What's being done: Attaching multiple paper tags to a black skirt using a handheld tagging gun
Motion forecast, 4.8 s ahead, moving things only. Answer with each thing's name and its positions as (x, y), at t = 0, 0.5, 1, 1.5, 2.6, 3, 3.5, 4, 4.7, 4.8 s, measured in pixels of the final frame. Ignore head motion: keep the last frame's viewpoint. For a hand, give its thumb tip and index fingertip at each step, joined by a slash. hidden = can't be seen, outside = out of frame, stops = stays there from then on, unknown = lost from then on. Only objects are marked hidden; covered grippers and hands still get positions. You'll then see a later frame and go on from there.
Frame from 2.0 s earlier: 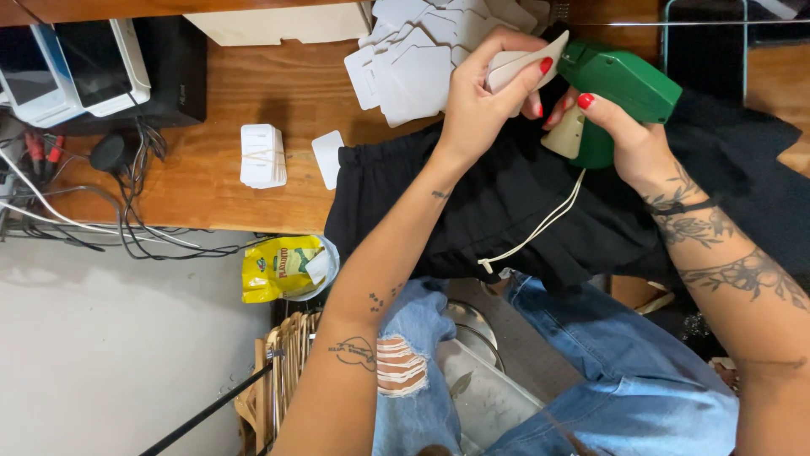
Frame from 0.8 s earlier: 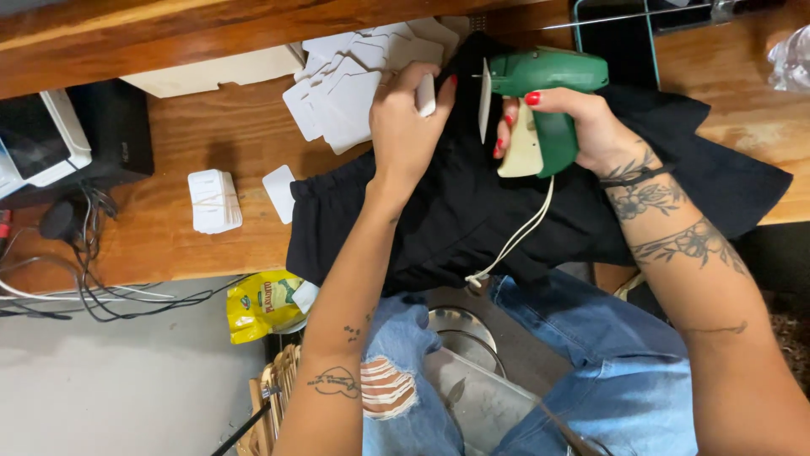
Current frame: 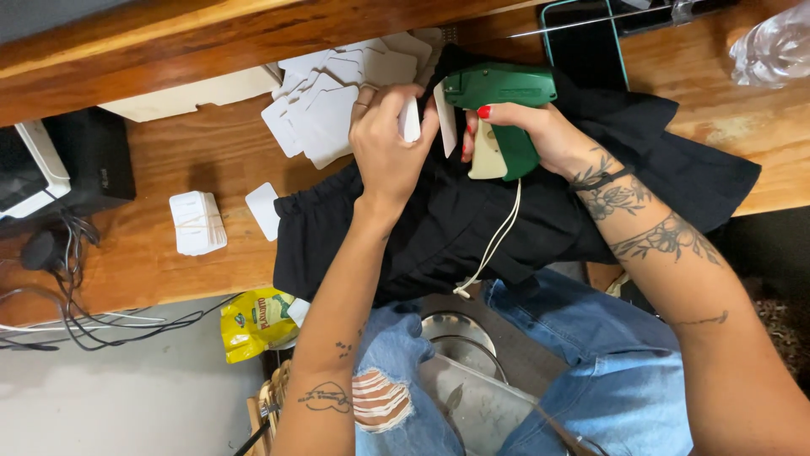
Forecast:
green tagging gun: (502, 101) (505, 104) (501, 104) (500, 105) (521, 85) (556, 71) (519, 90) (506, 98) stops
small stack of white paper tags: (410, 120) (425, 135) (421, 125) (405, 117) (390, 102) (446, 105) (406, 87) (397, 87) (426, 113) (421, 111)
left hand: (424, 106)/(418, 96) (447, 113)/(442, 104) (433, 102)/(437, 88) (420, 88)/(428, 85) (408, 91)/(411, 45) (450, 116)/(465, 91) (443, 90)/(444, 83) (438, 84)/(436, 89) (446, 99)/(448, 97) (439, 93)/(441, 89)
right hand: (481, 112)/(469, 131) (480, 114)/(472, 131) (476, 112)/(464, 135) (473, 119)/(461, 140) (501, 90)/(481, 112) (539, 62)/(506, 87) (496, 98)/(479, 117) (479, 106)/(472, 126) stops

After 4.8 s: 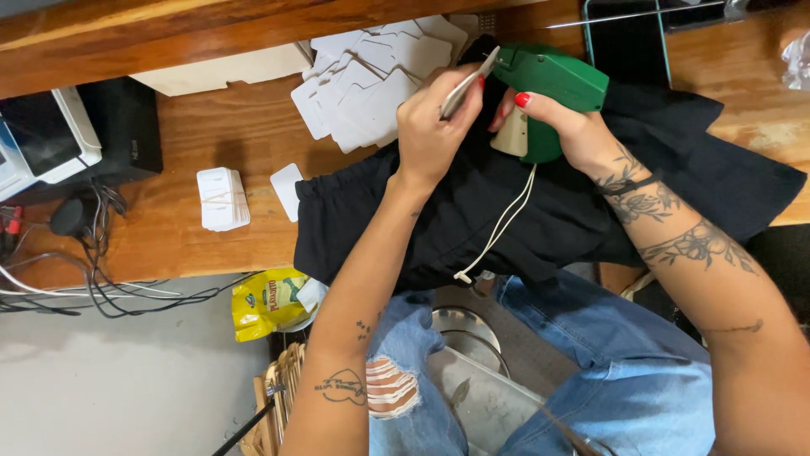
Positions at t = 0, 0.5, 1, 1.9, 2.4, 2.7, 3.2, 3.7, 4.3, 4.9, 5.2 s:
green tagging gun: (547, 91) (548, 90) (551, 87) (558, 82) (551, 79) (546, 87) (523, 110) (539, 92) stops
small stack of white paper tags: (456, 98) (384, 70) (420, 71) (434, 57) (438, 68) (403, 64) (396, 64) (435, 68) (426, 71) (401, 65) (410, 66)
white paper tag: (481, 72) (414, 66) (432, 90) (468, 135) (468, 135) (453, 112) (451, 106) (470, 72) (467, 77) (442, 83) (446, 83)
left hand: (476, 80)/(478, 77) (409, 61)/(397, 49) (426, 74)/(420, 26) (453, 58)/(454, 58) (479, 86)/(467, 55) (449, 66)/(431, 52) (440, 61)/(424, 48) (473, 75)/(469, 62) (458, 64)/(454, 59) (434, 69)/(425, 66) (442, 59)/(442, 64)
right hand: (517, 94)/(502, 114) (522, 94)/(502, 115) (525, 91)/(507, 111) (530, 86)/(513, 110) (522, 79)/(508, 107) (519, 94)/(505, 111) (500, 124)/(471, 110) (520, 104)/(483, 81) (517, 102)/(484, 97) (517, 102)/(489, 101) (517, 102)/(490, 103)

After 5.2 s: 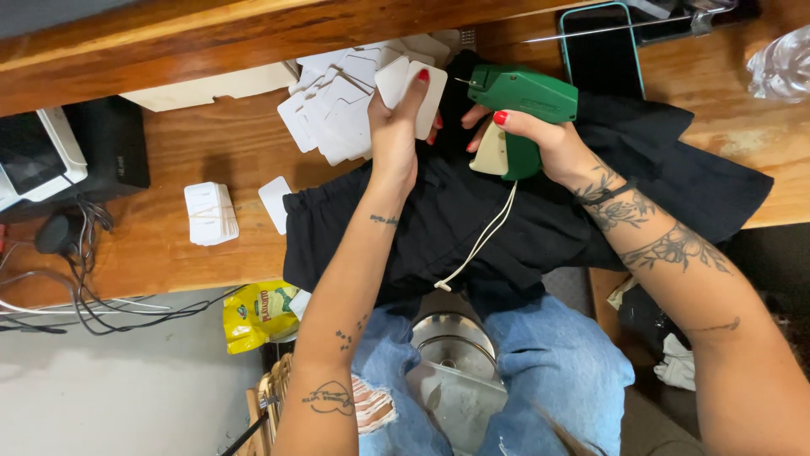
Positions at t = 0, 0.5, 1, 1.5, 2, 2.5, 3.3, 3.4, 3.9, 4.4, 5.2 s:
green tagging gun: (520, 106) (521, 106) (521, 105) (521, 106) (519, 108) (517, 107) (518, 106) (514, 105) (538, 96) (531, 112) (517, 127)
small stack of white paper tags: (392, 81) (397, 81) (393, 79) (387, 82) (397, 82) (403, 86) (434, 106) (429, 100) (360, 109) (400, 120) (445, 159)
white paper tag: (427, 99) (433, 102) (429, 98) (431, 86) (440, 86) (442, 90) (447, 94) (444, 91) (483, 70) (466, 102) (460, 100)
left hand: (424, 74)/(424, 78) (426, 72)/(426, 73) (422, 79)/(420, 74) (424, 70)/(426, 84) (439, 82)/(436, 67) (445, 91)/(442, 70) (449, 100)/(451, 80) (448, 96)/(447, 71) (378, 106)/(377, 97) (412, 122)/(406, 116) (433, 145)/(446, 127)
right hand: (496, 116)/(471, 116) (495, 114)/(470, 117) (498, 115)/(472, 113) (498, 116)/(473, 114) (490, 115)/(479, 126) (489, 114)/(477, 129) (493, 112)/(485, 132) (488, 110)/(479, 132) (525, 104)/(501, 117) (518, 127)/(500, 148) (492, 141)/(490, 131)

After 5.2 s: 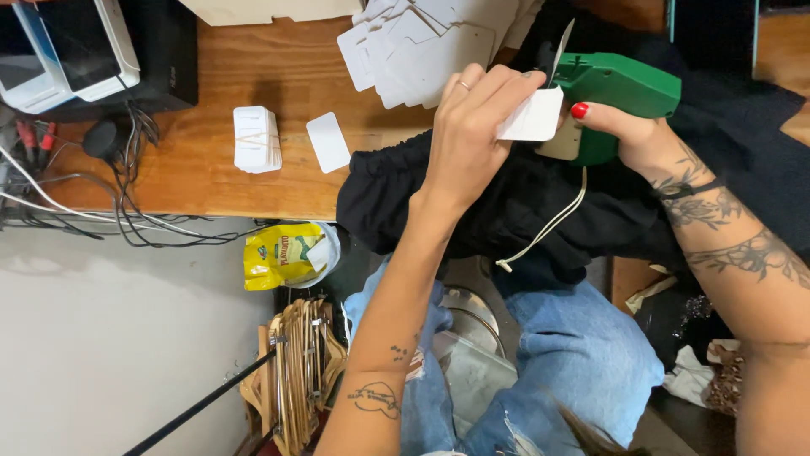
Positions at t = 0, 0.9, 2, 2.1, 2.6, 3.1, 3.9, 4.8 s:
green tagging gun: (610, 95) (610, 79) (609, 73) (611, 70) (657, 124) (633, 90) (594, 108) (598, 107)
black ruffled skirt: (544, 190) (544, 186) (537, 184) (539, 183) (512, 172) (517, 187) stops
small stack of white paper tags: (530, 115) (491, 65) (446, 131) (468, 196) (461, 89) (509, 96) (490, 74) (515, 100)
left hand: (519, 98)/(540, 78) (489, 79)/(504, 50) (462, 127)/(465, 113) (477, 196)/(478, 191) (482, 90)/(468, 94) (508, 84)/(523, 64) (519, 74)/(500, 49) (527, 85)/(544, 72)
right hand: (577, 107)/(576, 97) (589, 93)/(564, 114) (585, 79)/(564, 103) (584, 77)/(562, 102) (632, 116)/(602, 132) (606, 79)/(583, 96) (564, 105)/(553, 109) (565, 103)/(543, 124)

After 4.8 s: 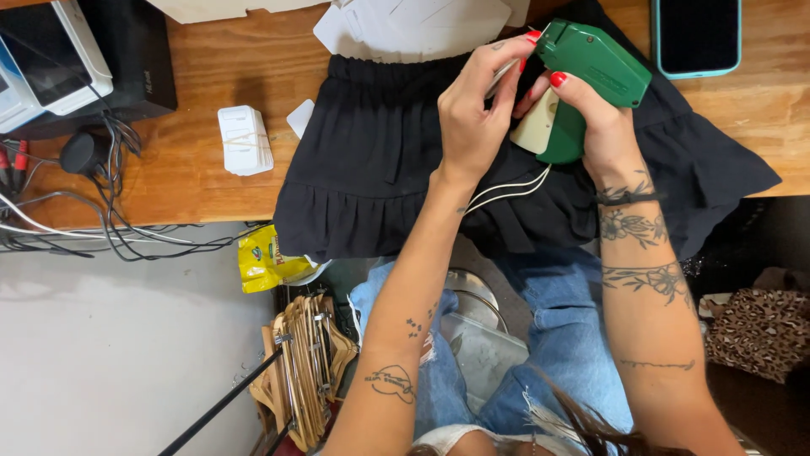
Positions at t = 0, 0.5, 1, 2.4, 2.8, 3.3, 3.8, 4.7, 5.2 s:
green tagging gun: (585, 79) (612, 65) (612, 69) (586, 90) (583, 88) (580, 97) (584, 98) (583, 90) (623, 74)
black ruffled skirt: (513, 167) (513, 167) (513, 167) (512, 174) (507, 176) (504, 180) (504, 187) (496, 164) (507, 160)
white paper tag: (524, 48) (550, 45) (566, 37) (529, 64) (529, 59) (533, 66) (539, 58) (497, 67) (515, 78)
left hand: (512, 61)/(529, 48) (545, 80)/(542, 25) (552, 83)/(552, 35) (506, 57)/(505, 45) (501, 57)/(511, 45) (513, 73)/(514, 65) (522, 85)/(517, 61) (466, 54)/(469, 45) (495, 62)/(488, 16)
right hand: (552, 77)/(531, 100) (592, 56)/(563, 78) (589, 72)/(563, 78) (560, 97)/(538, 116) (554, 94)/(535, 112) (548, 100)/(528, 117) (555, 107)/(554, 77) (558, 87)/(541, 114) (596, 67)/(573, 96)

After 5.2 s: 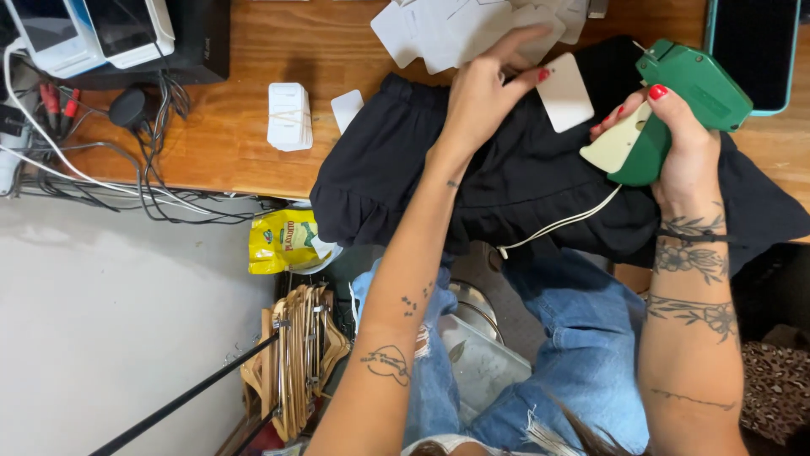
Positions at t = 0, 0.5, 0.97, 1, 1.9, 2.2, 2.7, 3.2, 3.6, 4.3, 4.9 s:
green tagging gun: (677, 99) (673, 100) (671, 101) (672, 102) (668, 41) (667, 38) (685, 73) (612, 74) (609, 82) (605, 81) (653, 73)
black ruffled skirt: (544, 171) (537, 168) (537, 168) (537, 168) (511, 156) (515, 162) stops
small stack of white paper tags: hidden hidden hidden hidden hidden (481, 109) (535, 57) (538, 93) (483, 59) (490, 61) (499, 70)
white paper tag: hidden hidden hidden hidden hidden hidden hidden hidden (526, 64) (527, 68) (572, 52)
left hand: (547, 74)/(548, 29) (502, 52)/(505, 37) (471, 109)/(453, 89) (471, 130)/(450, 111) (521, 118)/(559, 102) (450, 126)/(456, 97) (537, 84)/(570, 93) (542, 82)/(567, 84) (522, 62)/(519, 57) (527, 67)/(523, 43) (486, 57)/(530, 29)
right hand: (651, 90)/(622, 116) (649, 93)/(620, 117) (647, 98)/(620, 118) (647, 99)/(620, 119) (647, 49)/(614, 74) (644, 46)/(614, 71) (679, 85)/(593, 51) (584, 78)/(573, 75) (579, 89)/(565, 94) (575, 88)/(563, 101) (643, 74)/(603, 92)

